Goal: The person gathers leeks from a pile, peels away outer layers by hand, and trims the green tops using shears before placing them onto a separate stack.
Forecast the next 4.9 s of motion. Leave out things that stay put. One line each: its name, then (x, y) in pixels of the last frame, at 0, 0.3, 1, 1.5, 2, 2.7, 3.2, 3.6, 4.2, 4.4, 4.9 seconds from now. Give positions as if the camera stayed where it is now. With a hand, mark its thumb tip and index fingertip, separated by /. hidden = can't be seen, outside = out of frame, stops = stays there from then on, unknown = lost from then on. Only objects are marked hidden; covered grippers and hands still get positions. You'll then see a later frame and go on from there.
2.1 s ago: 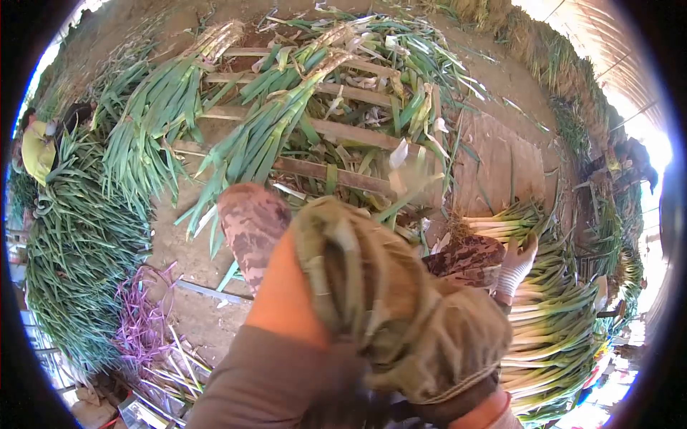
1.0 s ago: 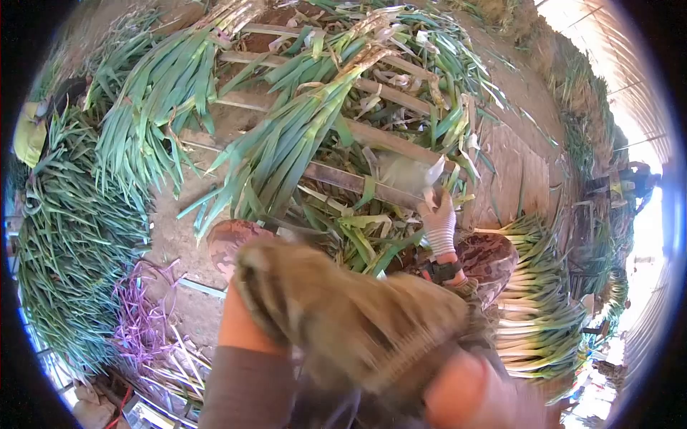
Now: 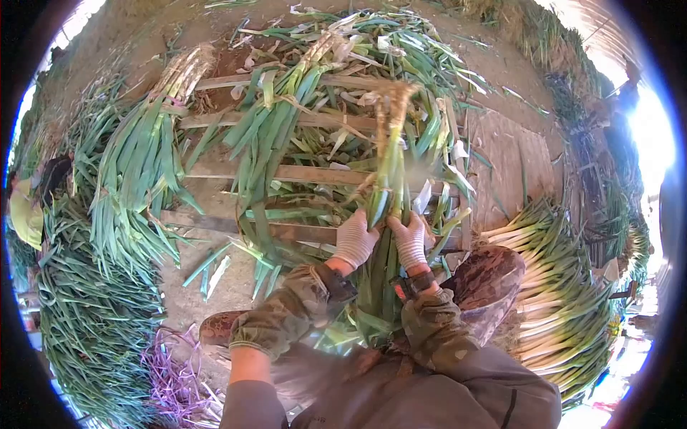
long straight leek: (395, 182) (398, 168) (404, 167) (403, 166) (403, 167) (402, 169) (402, 173) (403, 174) (384, 174) (384, 181) (413, 204)
slightly curved leek: (386, 166) (392, 157) (393, 154) (394, 153) (394, 154) (394, 150) (392, 158) (400, 148) (384, 151) (361, 160) (367, 182)
leek with broad green leaves: (309, 80) (309, 80) (309, 80) (322, 81) (335, 108) (377, 138) (377, 138) (377, 138) (366, 150) (344, 151) (333, 159)
thick leek: hidden hidden hidden hidden hidden (301, 76) (328, 96) (320, 89) hidden hidden hidden
leek with mottled brown skin: hidden hidden (340, 77) (340, 77) (340, 77) (340, 77) (359, 107) (342, 117) (361, 199) (328, 205) (317, 210)
brown straw tie: (295, 104) (295, 104) (340, 109) hidden hidden hidden hidden hidden hidden hidden hidden
left hand: (379, 226)/(367, 218) (330, 140)/(309, 124) (315, 136)/(309, 137) (334, 120)/(316, 93) (323, 154)/(318, 147) (280, 115)/(271, 103) (326, 138)/(322, 141) (335, 143)/(312, 135) (329, 249)/(321, 215) (310, 240)/(297, 213) (348, 242)/(361, 219)
right hand: (389, 216)/(397, 213) (389, 193)/(414, 187) (385, 195)/(412, 189) (383, 196)/(413, 189) (382, 195)/(413, 187) (382, 197)/(413, 189) (381, 196)/(410, 191) (383, 194)/(410, 187) (368, 196)/(379, 193) (375, 198)/(389, 195) (448, 264)/(462, 256)

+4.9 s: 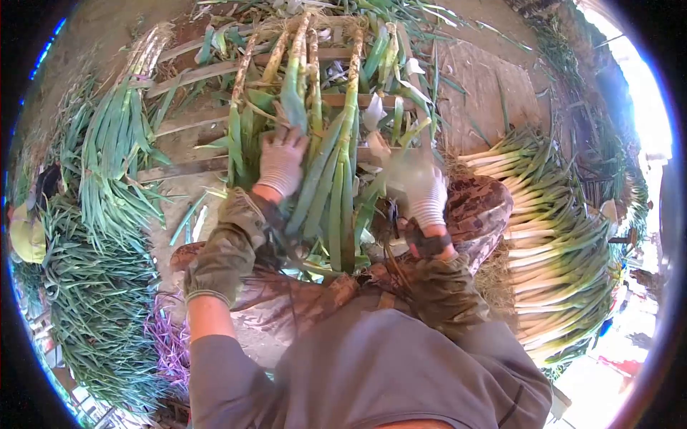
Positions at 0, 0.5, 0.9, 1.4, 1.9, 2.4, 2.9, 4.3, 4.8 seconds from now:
metal trimming tool with a thin tip: hidden (390, 224) (407, 214) (433, 222) (467, 232) (398, 240) (415, 221) (372, 200) (367, 195)
slightly curved leek: (291, 91) (271, 103) (279, 87) stops
leek with broad green leaves: (268, 84) (259, 101) (268, 83) stops
left hand: (295, 159)/(304, 136) (247, 148)/(254, 127) (313, 224)/(321, 197) (241, 264)/(241, 250) (415, 296)/(408, 270) (420, 241)/(421, 231) (425, 233)/(431, 229) (347, 159)/(338, 145) (346, 157)/(337, 146)
right hand: (406, 175)/(423, 167) (372, 256)/(389, 245) (410, 232)/(413, 229) (372, 237)/(381, 237) (472, 286)/(481, 253) (439, 324)/(437, 301) (453, 282)/(485, 221) (371, 231)/(385, 202) (366, 226)/(382, 196)

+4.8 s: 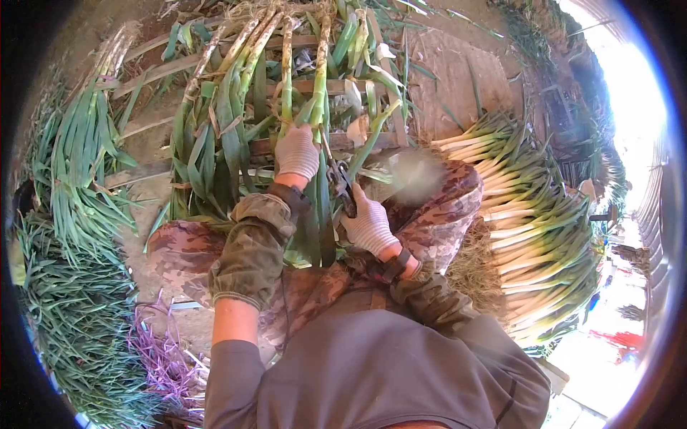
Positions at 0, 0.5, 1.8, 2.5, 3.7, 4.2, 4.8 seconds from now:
metal trimming tool with a thin tip: (341, 182) (340, 176) (335, 71) (354, 130) (317, 177) (310, 128) (301, 71)
long straight leek: (318, 105) (318, 101) (321, 89) (325, 88) (339, 100) stops
left hand: (317, 144)/(307, 133) (319, 142)/(307, 135) (320, 143)/(306, 136) (334, 143)/(317, 135) (290, 144)/(274, 137) stops
right hand: (342, 214)/(357, 182) (343, 208)/(357, 173) (334, 90)/(347, 79) (355, 156)/(363, 136) (327, 208)/(334, 178) (313, 158)/(324, 138) (303, 92)/(314, 83)

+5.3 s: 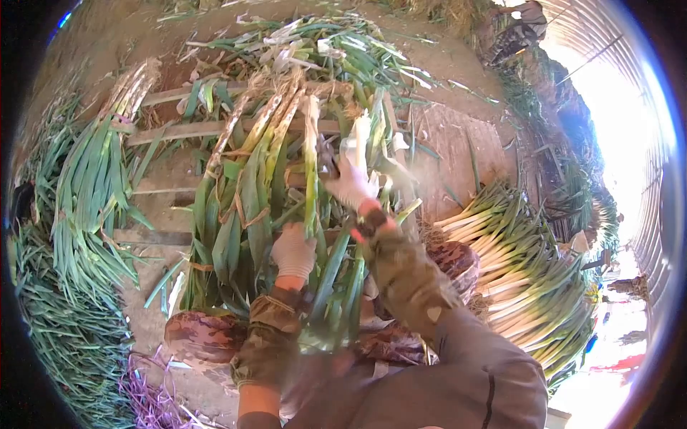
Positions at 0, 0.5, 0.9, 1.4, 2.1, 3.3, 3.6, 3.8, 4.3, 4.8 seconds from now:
metal trimming tool with a thin tip: (330, 161) (362, 250) (347, 254) (325, 261) (346, 268) (338, 246) (336, 218) (336, 199) (338, 178) (328, 284)
slender leek: (311, 182) (331, 189) (348, 190) (346, 202) stops
slightly curved leek: (275, 145) (275, 145) (275, 145) (275, 145) (294, 197) (310, 220) (311, 217) (312, 217) (311, 219) (302, 218)
leek with broad green leaves: (262, 145) (262, 145) (262, 145) (255, 157) (282, 189) (304, 206) (305, 203) (307, 200) (308, 201) (293, 194)
left hand: (311, 240)/(300, 230) (339, 242)/(323, 234) (334, 237)/(323, 227) (255, 225)/(240, 212) (295, 246)/(287, 233) (315, 267)/(311, 254) (314, 267)/(310, 256) (314, 268)/(309, 255) (316, 266)/(310, 255) (284, 241)/(291, 243)
right hand: (330, 182)/(333, 172) (362, 268)/(371, 236) (358, 275)/(364, 246) (328, 293)/(334, 260) (347, 302)/(354, 270) (338, 275)/(350, 248) (336, 246)/(347, 225) (337, 226)/(349, 214) (338, 202)/(348, 190) (334, 314)/(341, 280)

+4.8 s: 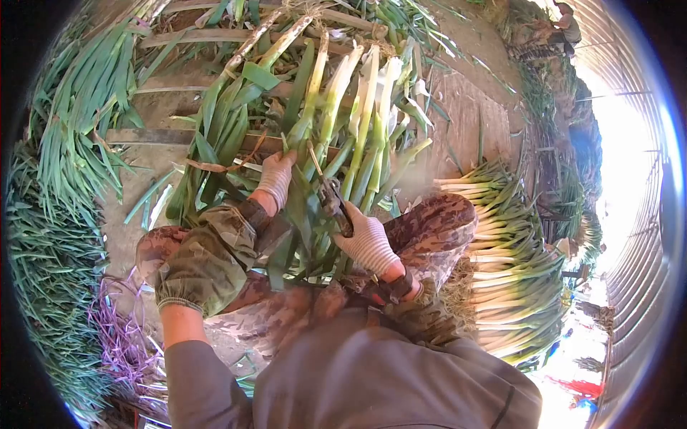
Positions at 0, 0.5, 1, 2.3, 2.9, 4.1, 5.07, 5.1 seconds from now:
metal trimming tool with a thin tip: (333, 202) (330, 182) (330, 177) (332, 73) (368, 114) (328, 194) (320, 175) (319, 173)
leek with broad green leaves: (307, 113) (303, 111) (299, 115) (306, 97) (332, 126) (325, 98) stops
thick leek: (261, 66) (261, 66) (261, 66) (261, 66) (261, 66) (285, 137) stops
left hand: (294, 150)/(299, 155) (291, 146)/(295, 156) (288, 143)/(295, 157) (292, 151)/(298, 164) (338, 203)/(323, 204) (292, 168)/(293, 168) (298, 165)/(296, 161) (298, 164)/(296, 161)
right hand: (335, 234)/(347, 200) (334, 214)/(344, 186) (335, 210)/(345, 181) (332, 91)/(342, 85) (361, 148)/(370, 133) (335, 227)/(344, 189) (332, 211)/(338, 174) (331, 207)/(337, 171)

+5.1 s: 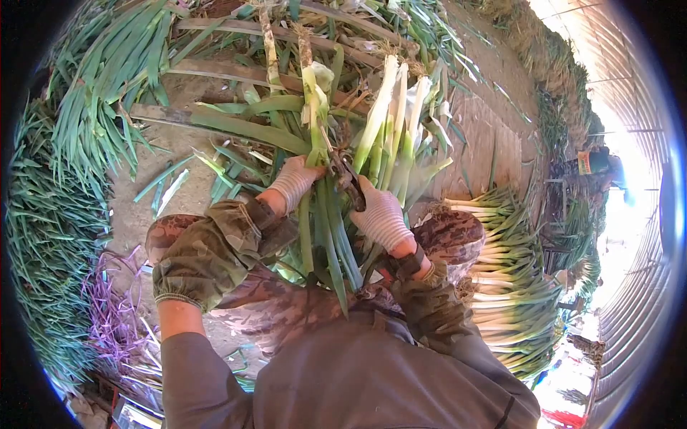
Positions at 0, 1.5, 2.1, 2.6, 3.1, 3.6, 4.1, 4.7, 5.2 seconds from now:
metal trimming tool with a thin tip: (346, 178) (327, 78) (377, 195) (360, 142) (325, 164) (314, 153) (311, 138) (307, 106) (297, 77)
thick leek: (317, 134) (318, 120) (336, 129) (352, 167) (333, 140) stops
leek with mottled brown skin: (275, 91) (275, 91) (275, 91) (275, 91) (277, 99) (274, 79) (283, 87) (288, 104) (288, 100)
left hand: (326, 167)/(323, 164) (332, 160)/(330, 155) (344, 165)/(344, 158) (337, 188)/(327, 177) (297, 171)/(295, 164) (283, 111)/(266, 101) (288, 129)/(273, 119) (298, 150)/(285, 134) (292, 149)/(287, 133)
right hand: (354, 212)/(363, 179) (326, 97)/(336, 85) (384, 230)/(390, 195) (358, 178)/(368, 148) (335, 193)/(341, 161) (320, 183)/(328, 152) (316, 169)/(325, 144) (310, 130)/(323, 115) (302, 99)/(312, 88)

